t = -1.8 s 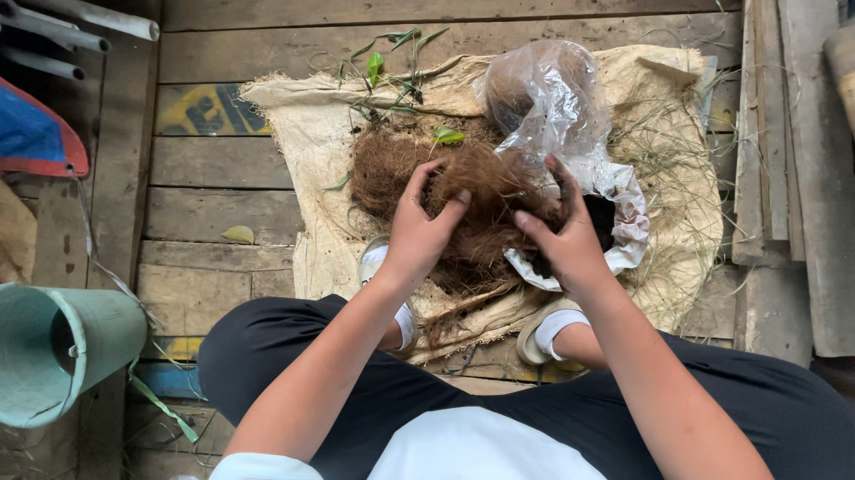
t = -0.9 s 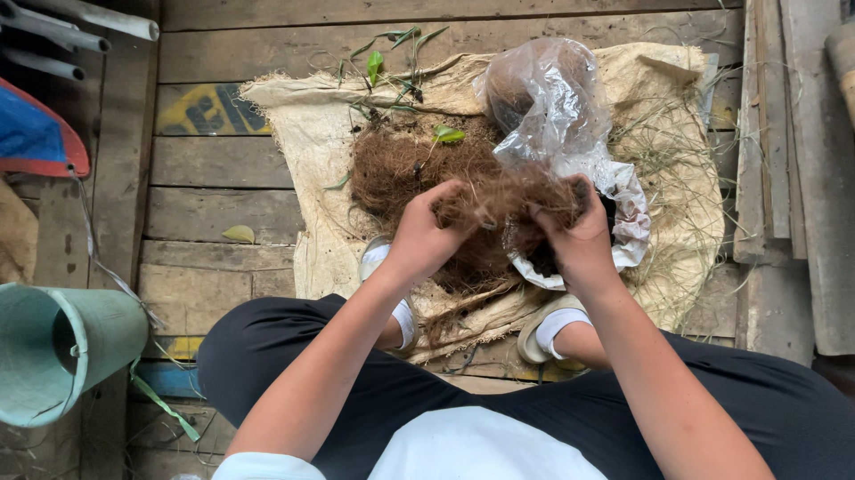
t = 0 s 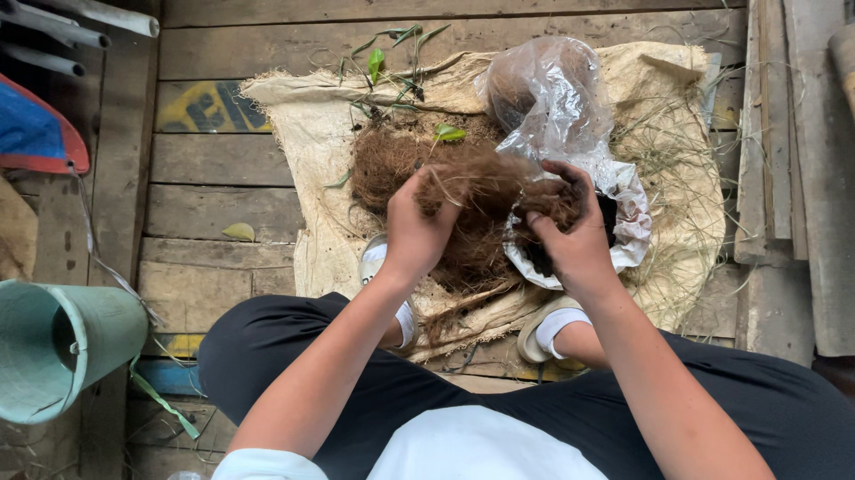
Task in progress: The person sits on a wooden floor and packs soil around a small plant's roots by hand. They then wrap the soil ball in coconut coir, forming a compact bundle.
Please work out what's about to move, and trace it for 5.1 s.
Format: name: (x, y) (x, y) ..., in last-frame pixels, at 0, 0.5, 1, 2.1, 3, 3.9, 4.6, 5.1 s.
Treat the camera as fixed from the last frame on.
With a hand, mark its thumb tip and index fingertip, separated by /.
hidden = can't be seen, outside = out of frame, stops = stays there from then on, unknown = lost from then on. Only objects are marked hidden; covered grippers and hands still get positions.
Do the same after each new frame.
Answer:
clump of brown coconut coir: (497, 188) (501, 190) (496, 191) (509, 204) (496, 204) (499, 200) (508, 204) (495, 211)
left hand: (463, 191)/(458, 173) (480, 201)/(471, 177) (474, 199)/(472, 182) (475, 230)/(482, 189) (502, 229)/(482, 156) (485, 216)/(483, 190) (495, 218)/(495, 197) (479, 229)/(493, 195)
right hand: (532, 218)/(547, 169) (528, 218)/(536, 175) (518, 217)/(531, 179) (505, 228)/(526, 177) (494, 242)/(513, 188) (513, 223)/(526, 203) (516, 220)/(535, 202) (484, 243)/(526, 189)

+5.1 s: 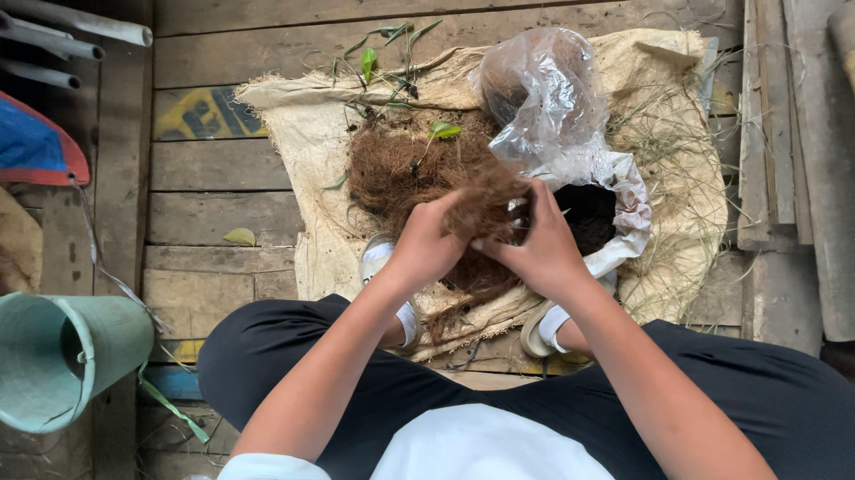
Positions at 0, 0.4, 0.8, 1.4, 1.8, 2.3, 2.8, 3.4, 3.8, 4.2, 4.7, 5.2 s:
clump of brown coconut coir: (486, 208) (484, 205) (480, 200) (487, 197) (498, 214) (492, 219) (517, 184) (527, 187) (516, 196) (487, 233) (457, 209) (525, 220)
left hand: (471, 227)/(484, 192) (491, 231)/(486, 203) (485, 223)/(477, 194) (487, 233)/(480, 200) (488, 242)/(493, 176) (469, 229)/(463, 180) (485, 240)/(503, 207) (485, 237)/(456, 193) (455, 203)/(467, 181) (418, 183)/(477, 191) (374, 185)/(422, 175) (504, 236)/(498, 198)
right hand: (477, 241)/(517, 185) (508, 221)/(507, 199) (498, 230)/(507, 189) (509, 213)/(522, 192) (499, 226)/(511, 201) (490, 231)/(501, 210) (530, 194)/(555, 168) (537, 189)/(555, 179) (533, 188)/(549, 175) (501, 218)/(510, 179) (602, 189)/(608, 166) (535, 218)/(517, 199)

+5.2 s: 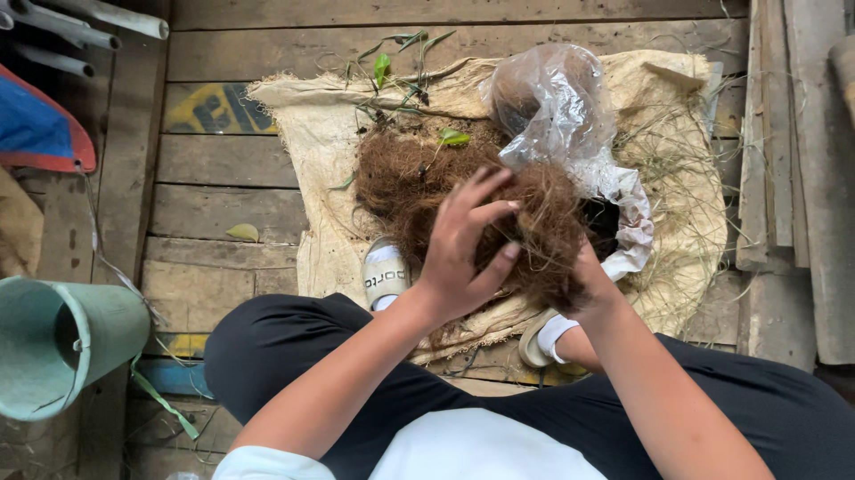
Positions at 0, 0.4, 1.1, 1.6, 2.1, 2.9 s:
clump of brown coconut coir: (537, 227) (542, 205) (498, 200) (522, 231) (513, 228) (573, 222)
left hand: (517, 241)/(514, 204) (459, 209)/(486, 191) (442, 192)/(458, 168) (493, 240)/(509, 191) (472, 202)/(496, 188) (498, 247)/(500, 182)
right hand: (546, 225)/(528, 206) (551, 232)/(540, 206) (546, 237)/(550, 218) (502, 265)/(495, 225) (494, 264)/(493, 235) (576, 178)/(563, 159)

